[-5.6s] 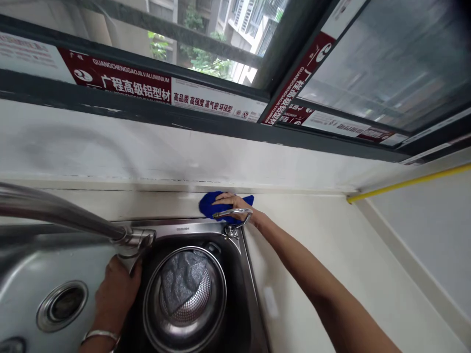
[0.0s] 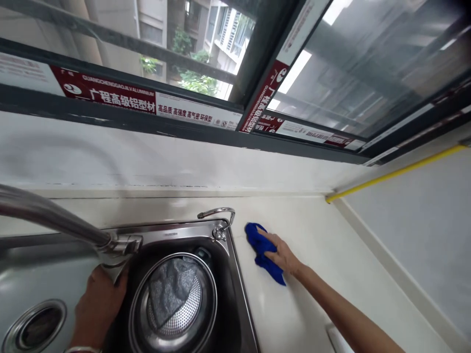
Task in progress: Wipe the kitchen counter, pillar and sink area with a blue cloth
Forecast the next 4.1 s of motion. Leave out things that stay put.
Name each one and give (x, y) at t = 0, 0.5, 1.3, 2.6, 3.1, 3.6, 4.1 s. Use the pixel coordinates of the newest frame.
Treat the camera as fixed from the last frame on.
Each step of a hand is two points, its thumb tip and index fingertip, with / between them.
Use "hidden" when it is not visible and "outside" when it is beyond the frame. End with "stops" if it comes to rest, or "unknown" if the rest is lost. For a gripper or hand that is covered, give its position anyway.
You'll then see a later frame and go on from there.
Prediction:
blue cloth: (265, 252) (250, 246) (258, 236) (221, 215) (243, 232) (274, 345) (249, 263)
right hand: (266, 254)/(256, 232) (243, 238)/(232, 220) (254, 227)/(244, 213) (213, 215)/(206, 202) (244, 231)/(238, 214) (274, 350)/(257, 319) (244, 259)/(233, 245)

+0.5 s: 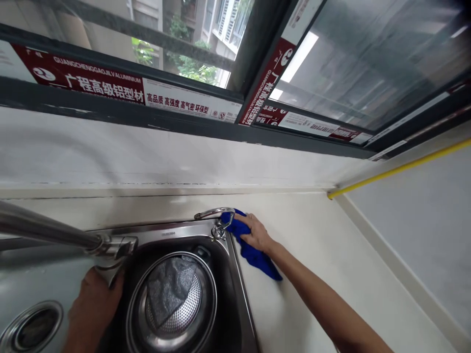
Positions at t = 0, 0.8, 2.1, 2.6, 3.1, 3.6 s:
blue cloth: (250, 245) (259, 234) (220, 213) (243, 230) (276, 348) (249, 263)
right hand: (243, 236)/(231, 218) (254, 224)/(244, 211) (212, 214)/(205, 199) (244, 229)/(238, 212) (275, 352)/(258, 320) (244, 258)/(233, 244)

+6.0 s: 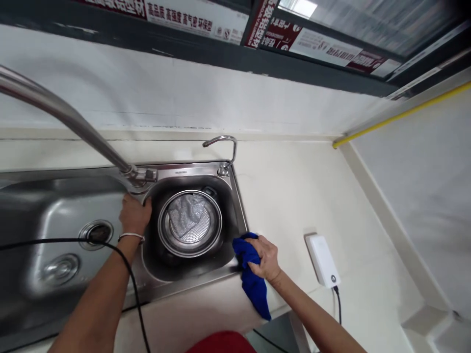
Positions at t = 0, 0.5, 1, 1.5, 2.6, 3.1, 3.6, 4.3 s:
blue cloth: (252, 272) (248, 274) (247, 272) (244, 270) (233, 285) (230, 286) (205, 309) (242, 251)
left hand: (149, 198)/(131, 198) (146, 212)/(132, 202) (145, 232)/(130, 221) (145, 233)/(131, 219) unknown
right hand: (248, 259)/(242, 243) (248, 256)/(243, 240) (246, 252)/(244, 236) (245, 250)/(243, 236) (235, 261)/(236, 248) (233, 260)/(234, 247) (204, 295)/(206, 271) (245, 237)/(242, 218)

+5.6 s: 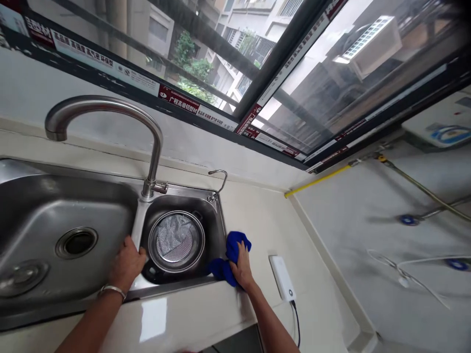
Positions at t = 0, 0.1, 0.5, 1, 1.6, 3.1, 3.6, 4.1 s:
blue cloth: (231, 258) (227, 248) (217, 220) (220, 245) (220, 246) (219, 237) (257, 260) (239, 239)
right hand: (231, 261)/(236, 243) (227, 252)/(231, 233) (213, 232)/(213, 214) (214, 257)/(219, 237) (220, 255)/(221, 237) (219, 243)/(218, 226) (269, 248)/(263, 237) (239, 245)/(238, 234)

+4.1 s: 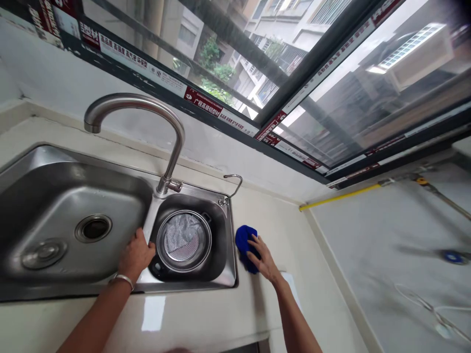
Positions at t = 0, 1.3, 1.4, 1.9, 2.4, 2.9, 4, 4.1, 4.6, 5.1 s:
blue cloth: (247, 246) (245, 223) (244, 222) (242, 218) (243, 217) (244, 220) (253, 270) (255, 278) (253, 280) (249, 251)
right hand: (247, 253)/(247, 241) (230, 205)/(232, 203) (230, 203)/(232, 200) (230, 199)/(233, 198) (231, 199)/(234, 197) (230, 201)/(234, 198) (237, 259)/(238, 250) (238, 267)/(239, 257) (236, 257)/(240, 257) (235, 220)/(236, 220)

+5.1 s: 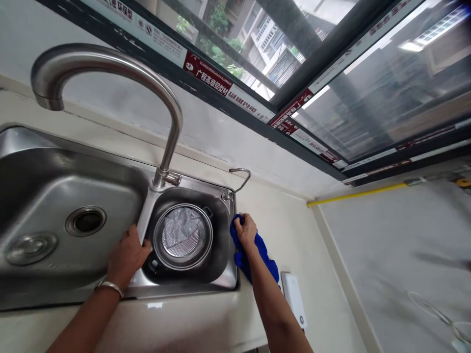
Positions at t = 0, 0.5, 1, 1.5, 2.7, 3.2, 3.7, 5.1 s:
blue cloth: (252, 251) (244, 228) (246, 227) (256, 266) (263, 299) (262, 299) (261, 299) (142, 220)
left hand: (145, 237)/(138, 229) (146, 237)/(137, 230) (147, 237)/(137, 228) (146, 236)/(137, 228) (146, 243)/(137, 228) outside/(13, 308) outside/(8, 327) outside/(7, 337)
right hand: (238, 217)/(240, 217) (239, 194)/(241, 196) (236, 201)/(240, 197) (239, 242)/(243, 233) (247, 270)/(245, 264) (246, 269)/(245, 263) (239, 279)/(243, 265) (132, 211)/(139, 202)

